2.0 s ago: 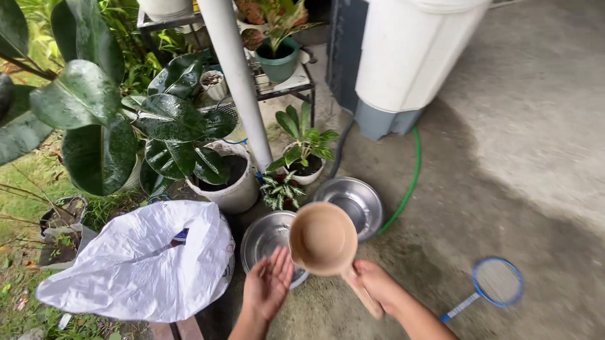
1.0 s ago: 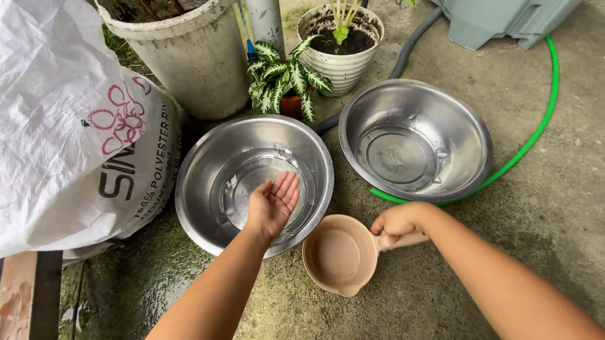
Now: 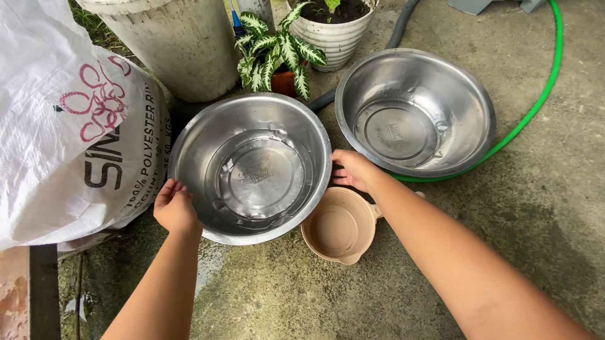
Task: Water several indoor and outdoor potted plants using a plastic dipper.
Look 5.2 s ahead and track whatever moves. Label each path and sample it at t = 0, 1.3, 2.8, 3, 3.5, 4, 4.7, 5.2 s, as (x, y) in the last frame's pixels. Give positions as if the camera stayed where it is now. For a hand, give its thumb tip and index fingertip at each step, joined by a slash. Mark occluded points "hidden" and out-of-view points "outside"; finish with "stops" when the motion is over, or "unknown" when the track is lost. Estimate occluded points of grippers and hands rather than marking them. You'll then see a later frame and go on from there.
stainless steel basin: (250, 168) (259, 115) (292, 115) (296, 114) (301, 111) (304, 106) (305, 97) (312, 98)
left hand: (180, 188)/(173, 180) (193, 162)/(184, 156) (214, 157)/(210, 153) (216, 155)/(212, 151) (219, 151)/(216, 147) (221, 147)/(218, 143) (222, 137)/(219, 138) (227, 136)/(225, 138)
right hand: (329, 156)/(326, 157) (341, 136)/(341, 126) (370, 145)/(373, 134) (373, 145)/(376, 135) (378, 145)/(382, 135) (381, 141)/(388, 131) (384, 138)/(389, 126) (386, 141)/(392, 128)

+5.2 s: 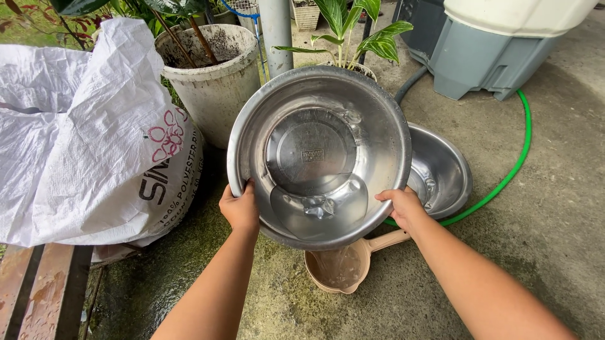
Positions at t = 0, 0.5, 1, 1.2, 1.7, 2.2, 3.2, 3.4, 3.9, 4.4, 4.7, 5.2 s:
stainless steel basin: (320, 158) (317, 158) (318, 161) (319, 160) (319, 159) (321, 157) (322, 151) (323, 147) (328, 141) (329, 141) (331, 138) (331, 130)
left hand: (250, 180)/(248, 181) (249, 180)/(247, 182) (250, 181)/(248, 182) (251, 181)/(248, 182) (250, 181)/(247, 180) (250, 178)/(247, 178) (248, 174)/(245, 175) (248, 170)/(245, 171) (248, 164)/(246, 168) (249, 163)/(247, 167) (249, 160)/(247, 164) (244, 152)/(242, 157)
right hand: (378, 195)/(384, 186) (378, 196)/(383, 186) (378, 199)/(383, 188) (379, 199)/(384, 188) (378, 198)/(383, 187) (380, 196)/(384, 183) (380, 192)/(385, 179) (381, 189)/(385, 175) (382, 186)/(386, 172) (383, 186)/(387, 174) (383, 184)/(387, 171) (378, 179)/(382, 166)

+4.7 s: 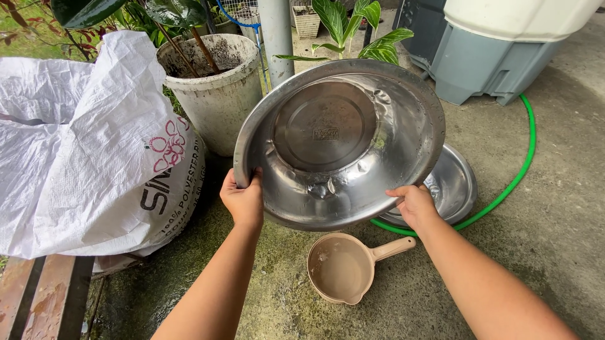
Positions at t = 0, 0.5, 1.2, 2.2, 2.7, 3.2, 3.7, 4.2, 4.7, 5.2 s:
beige plastic dipper: (341, 268) (341, 268) (341, 268) (341, 268) (341, 268) (341, 268) (343, 271) (339, 271) (344, 276) (345, 280)
stainless steel basin: (338, 144) (339, 137) (277, 172) (279, 187) (273, 191) (269, 194) stops
left hand: (257, 168)/(255, 171) (253, 159)/(250, 164) (229, 208)/(223, 206) (236, 220)/(228, 216) (231, 224)/(224, 220) (226, 226)/(221, 224) (278, 214)/(283, 217) (311, 262)/(305, 268) (319, 266)/(319, 261) (323, 290)/(321, 265)
right hand: (391, 190)/(394, 177) (385, 185)/(390, 172) (349, 182)/(351, 166) (344, 196)/(347, 183) (339, 200)/(340, 187) (335, 202)/(339, 193) (347, 237)/(360, 245) (355, 253)/(356, 257) (368, 266)/(369, 269) (374, 279)/(372, 278)

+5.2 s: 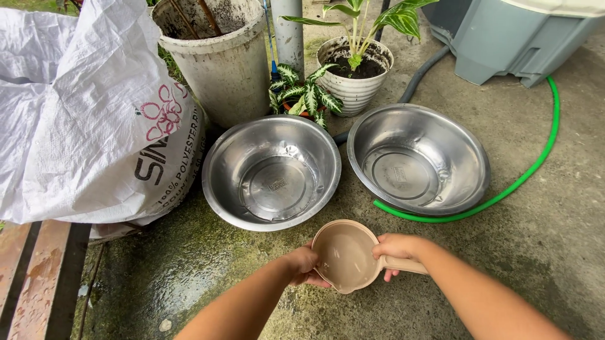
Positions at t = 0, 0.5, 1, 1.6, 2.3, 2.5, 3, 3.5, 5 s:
beige plastic dipper: (347, 255) (362, 255) (371, 271) hidden hidden hidden hidden hidden hidden
right hand: (376, 256)/(374, 255) (396, 264)/(390, 267) (488, 296)/(440, 280) unknown

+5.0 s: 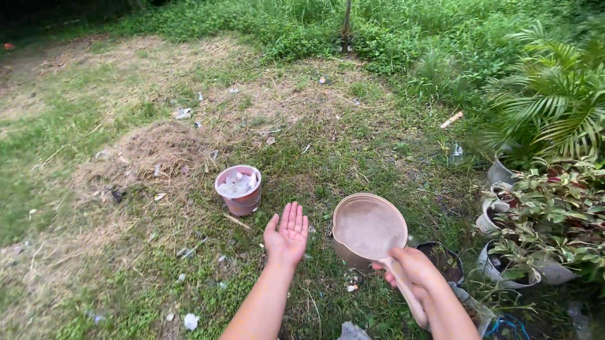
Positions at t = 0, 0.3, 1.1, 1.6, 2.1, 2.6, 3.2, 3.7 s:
beige plastic dipper: (370, 229) (351, 192) (357, 139) (390, 122) (422, 119) (431, 97) (424, 78) (429, 66)
left hand: (276, 215)/(289, 202) (270, 167)/(282, 160) (313, 118)/(323, 116) (357, 102)/(367, 101) (379, 84)/(387, 84) (376, 61)/(384, 60) (376, 52)/(382, 50) (391, 41)/(397, 40)
right hand: (391, 251)/(381, 256) (364, 212)/(355, 216) (364, 151)/(360, 155) (394, 132)/(391, 135) (422, 128)/(417, 131) (429, 104)/(424, 108) (425, 85)/(420, 89) (431, 70)/(428, 74)

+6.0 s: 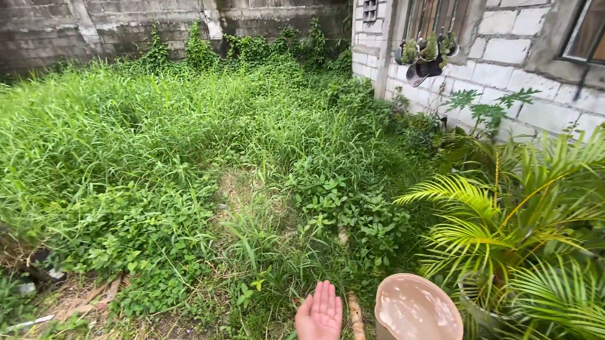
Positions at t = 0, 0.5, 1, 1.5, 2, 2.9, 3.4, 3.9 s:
beige plastic dipper: hidden hidden (413, 233) (428, 185) (449, 158) (437, 131) (440, 119) (471, 119)
left hand: (308, 297)/(320, 282) (324, 246)/(334, 239) (338, 194)/(348, 191) (372, 162)/(381, 158) (390, 147)/(397, 145) (389, 116)/(396, 115) (392, 114)/(399, 114) (437, 115)/(444, 115)

